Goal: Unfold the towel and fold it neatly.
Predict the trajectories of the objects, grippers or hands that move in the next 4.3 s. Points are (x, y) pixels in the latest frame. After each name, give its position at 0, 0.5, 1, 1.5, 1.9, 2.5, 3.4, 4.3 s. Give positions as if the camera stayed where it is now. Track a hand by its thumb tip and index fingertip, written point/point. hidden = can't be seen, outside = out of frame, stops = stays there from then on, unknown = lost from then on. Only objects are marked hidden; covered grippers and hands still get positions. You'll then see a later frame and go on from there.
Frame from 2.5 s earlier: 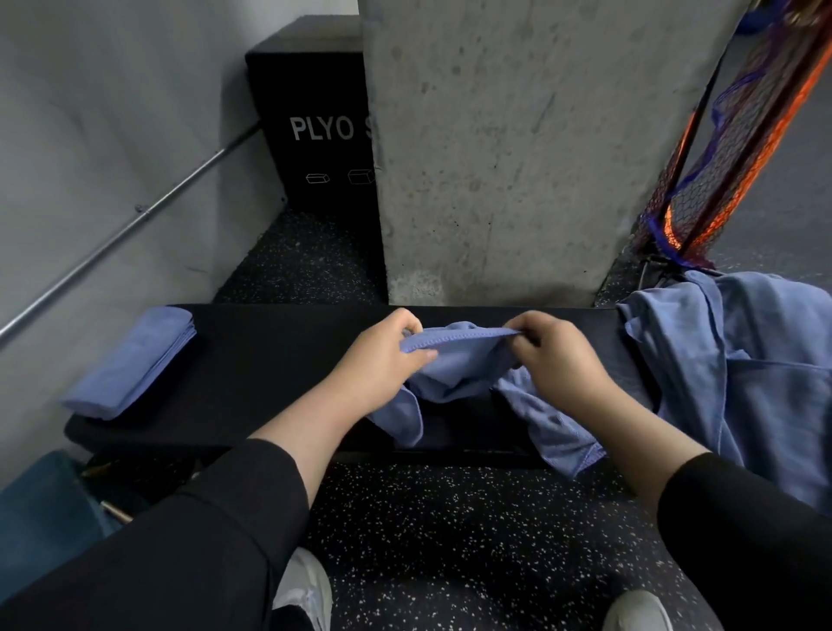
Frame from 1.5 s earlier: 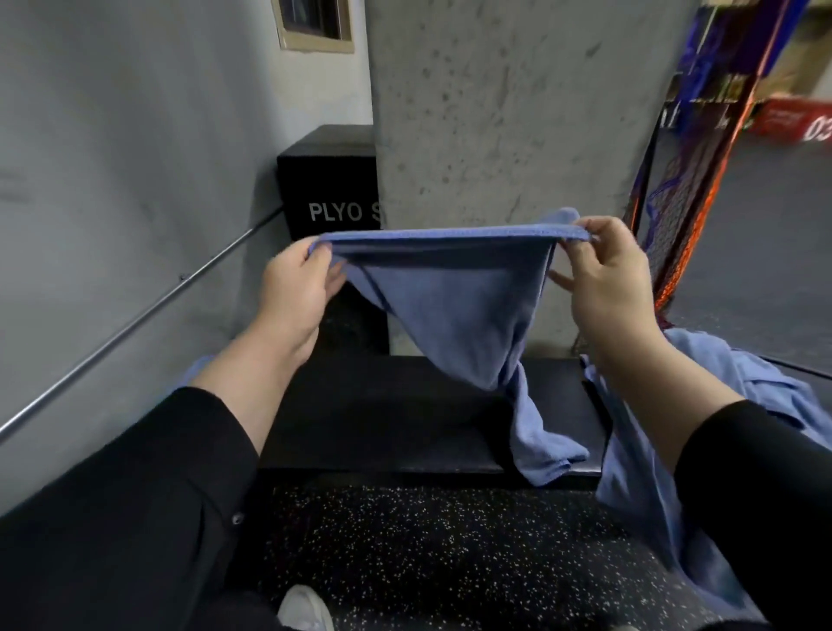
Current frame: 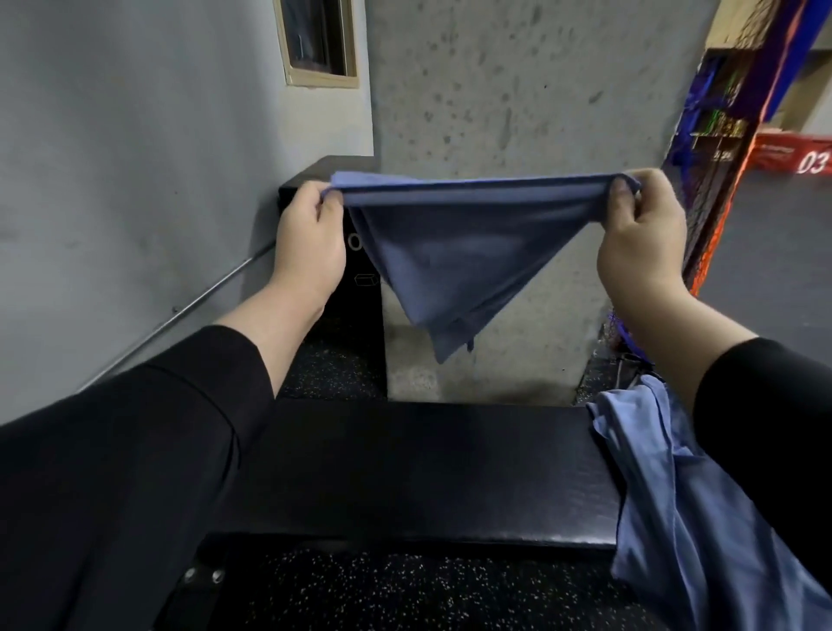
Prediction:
blue microfiber towel: (462, 247) (445, 467) (441, 486) (435, 483) (435, 486) (444, 492) (440, 485) (442, 485)
left hand: (331, 191)/(344, 201) (339, 419)/(353, 434) (371, 469)/(361, 491) (379, 463)/(385, 463) (386, 413)/(387, 404) (392, 398)/(391, 407) (386, 413)/(383, 404) (388, 413)/(384, 400)
right hand: (620, 181)/(608, 196) (544, 443)/(540, 456) (508, 470)/(517, 488) (483, 473)/(479, 469) (480, 434)/(473, 419) (503, 411)/(501, 410) (515, 407)/(509, 401) (514, 399)/(513, 394)

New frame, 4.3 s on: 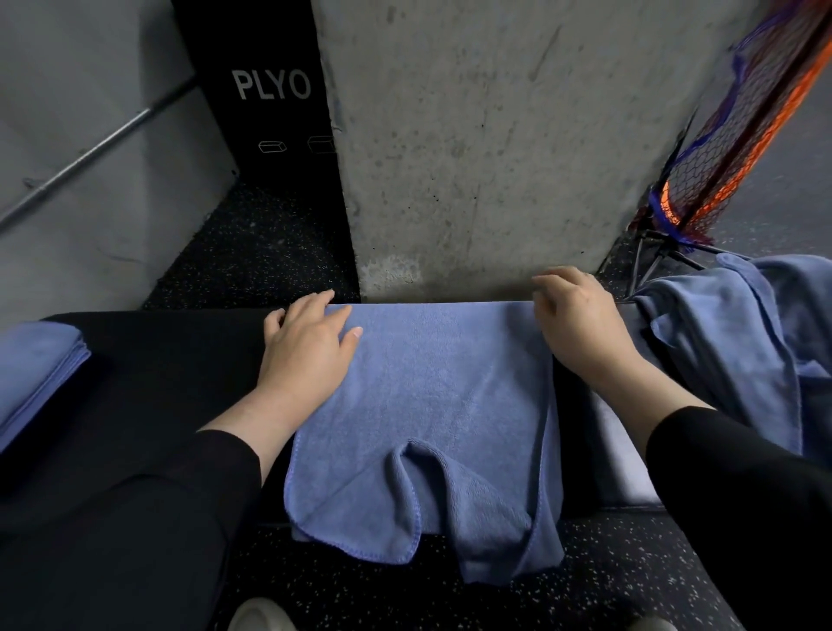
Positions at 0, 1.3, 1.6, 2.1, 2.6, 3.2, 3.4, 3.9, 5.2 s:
blue microfiber towel: (435, 419) (441, 403) (444, 405) (446, 410) (445, 496) (429, 442) (426, 423) (439, 443) (446, 429)
left hand: (351, 325)/(346, 305) (392, 482)/(393, 460) (385, 442)/(365, 475) (343, 420)/(332, 458) (296, 460)/(288, 511) (280, 355)/(282, 392) (306, 350)/(307, 375) (341, 414)/(320, 442) (350, 360)/(339, 389)
right hand: (541, 296)/(536, 289) (457, 596)/(485, 510) (472, 545)/(495, 508) (498, 513)/(511, 504) (603, 517)/(591, 547) (562, 355)/(551, 362) (531, 359)/(526, 359) (542, 409)/(541, 412) (545, 363)/(543, 377)

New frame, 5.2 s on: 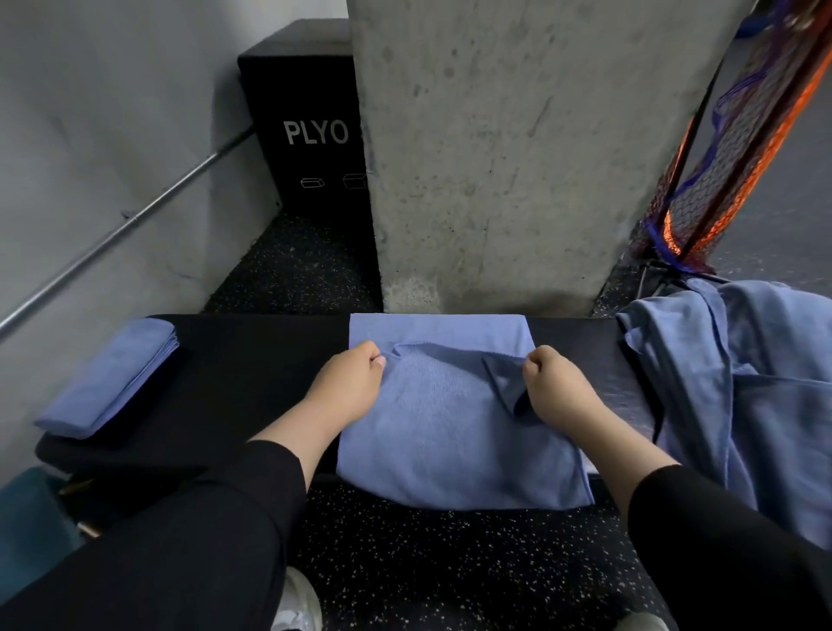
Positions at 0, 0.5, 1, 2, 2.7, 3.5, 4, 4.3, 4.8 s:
blue microfiber towel: (449, 410) (458, 421) (457, 417) (464, 441) (462, 429) (465, 426) (467, 423) (472, 426) (493, 434)
left hand: (376, 353)/(366, 374) (378, 402)/(359, 424) (344, 318)/(357, 334) (352, 378)/(346, 398) (349, 338)/(352, 351) (370, 343)/(374, 345) (349, 324)/(338, 335) (317, 295)/(296, 316) (321, 322)/(334, 345)
right hand: (529, 361)/(528, 373) (566, 405)/(574, 427) (546, 313)/(532, 326) (567, 365)/(557, 384) (546, 322)/(545, 335) (525, 349)/(529, 336) (572, 330)/(599, 339) (649, 311)/(672, 313) (647, 318)/(643, 320)

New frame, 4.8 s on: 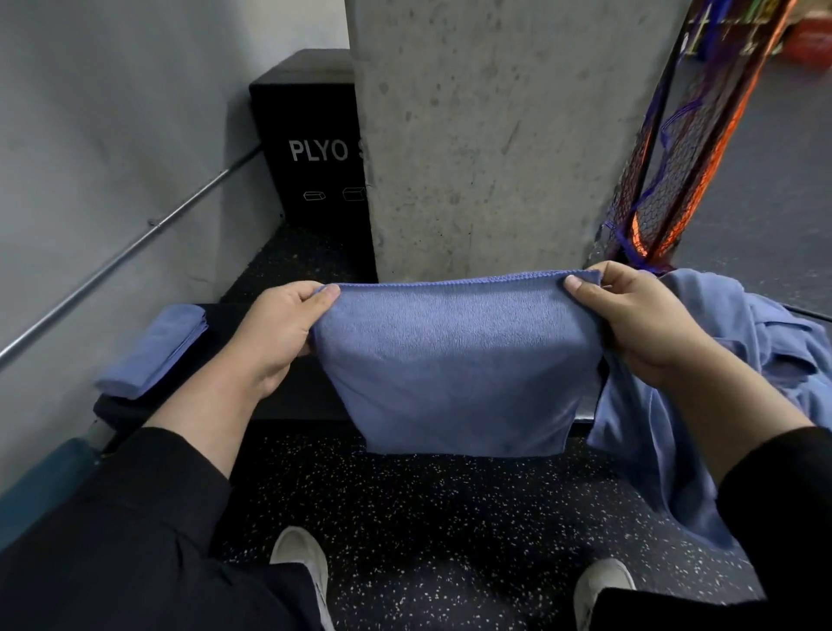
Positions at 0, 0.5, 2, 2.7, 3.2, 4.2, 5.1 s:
blue microfiber towel: (462, 364) (448, 346) (444, 361) (446, 355) (451, 387) (450, 372) (449, 359)
left hand: (336, 286)/(346, 304) (353, 243)/(363, 246) (395, 427)/(399, 389) (355, 400)/(346, 413) (355, 360)/(349, 380) (404, 333)/(405, 307) (389, 362)/(386, 350)
right hand: (566, 277)/(566, 281) (521, 242)/(538, 258) (488, 426)/(488, 399) (548, 402)/(544, 406) (541, 363)/(547, 379) (492, 329)/(500, 318) (417, 379)/(433, 384)

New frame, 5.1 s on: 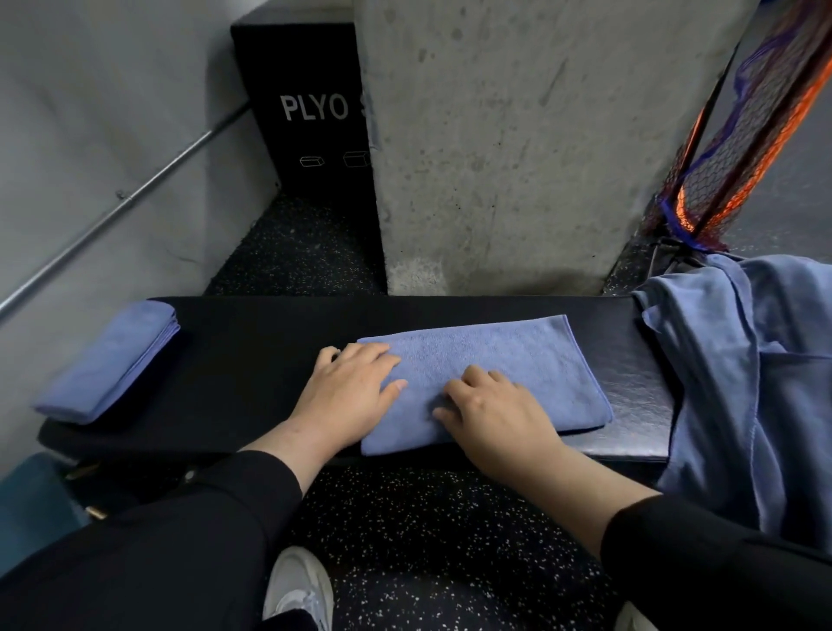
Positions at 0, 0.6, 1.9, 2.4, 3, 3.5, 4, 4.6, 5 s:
blue microfiber towel: (478, 375) (469, 361) (482, 415) (473, 389) (472, 382) (469, 388) (477, 387) (473, 381) (465, 379)
left hand: (402, 378)/(398, 359) (369, 414)/(391, 396) (428, 389)/(432, 399) (419, 360)/(412, 322) (452, 374)/(455, 345) (419, 384)/(420, 355) (439, 424)/(439, 399) (435, 361)/(419, 362) (448, 384)/(454, 349)
right hand: (439, 405)/(458, 406) (450, 479)/(445, 429) (551, 390)/(544, 402) (524, 358)/(539, 381) (488, 375)/(487, 350) (511, 403)/(500, 368) (518, 408)/(520, 394) (516, 363)/(520, 346) (482, 408)/(481, 354)

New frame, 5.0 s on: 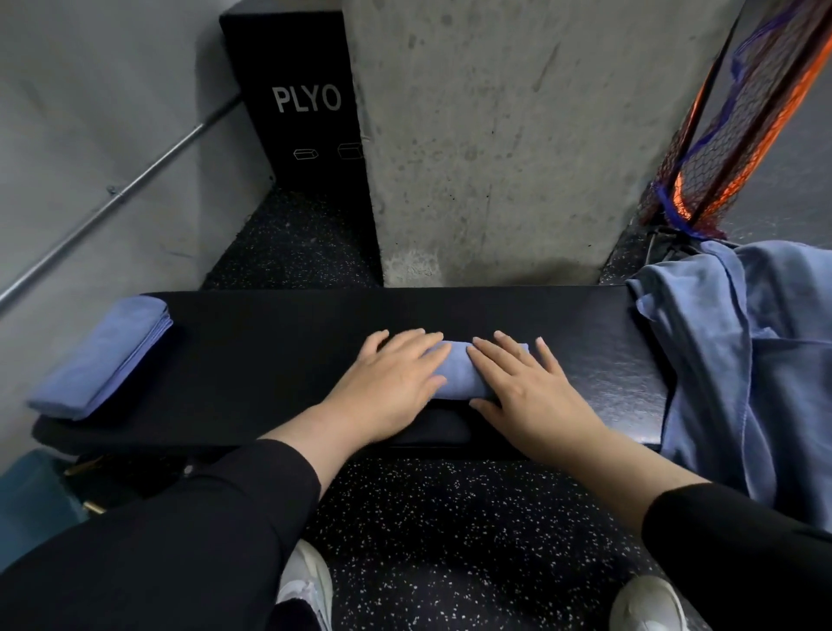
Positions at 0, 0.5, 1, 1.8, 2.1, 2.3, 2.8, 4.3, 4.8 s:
blue microfiber towel: (458, 370) (456, 370) (427, 345) (177, 347) (141, 354) (146, 359) (136, 357) hidden hidden
blue microfiber towel: (705, 351) (705, 351) (705, 351) hidden hidden hidden hidden (740, 386) (761, 364)
left hand: (441, 375)/(447, 340) (439, 393)/(433, 330) (388, 335)/(381, 334) (127, 375)/(126, 369) (100, 381)/(61, 388) (92, 394)/(99, 392) (52, 385)/(69, 381) (626, 341)/(614, 340) (651, 335)/(643, 320)
right hand: (475, 398)/(474, 345) (499, 395)/(487, 352) (477, 334)/(470, 316) (220, 306)/(237, 305) (182, 309)/(190, 308) (178, 313)/(188, 310) (178, 291)/(212, 282) (792, 348)/(796, 368) (796, 267)/(774, 282)

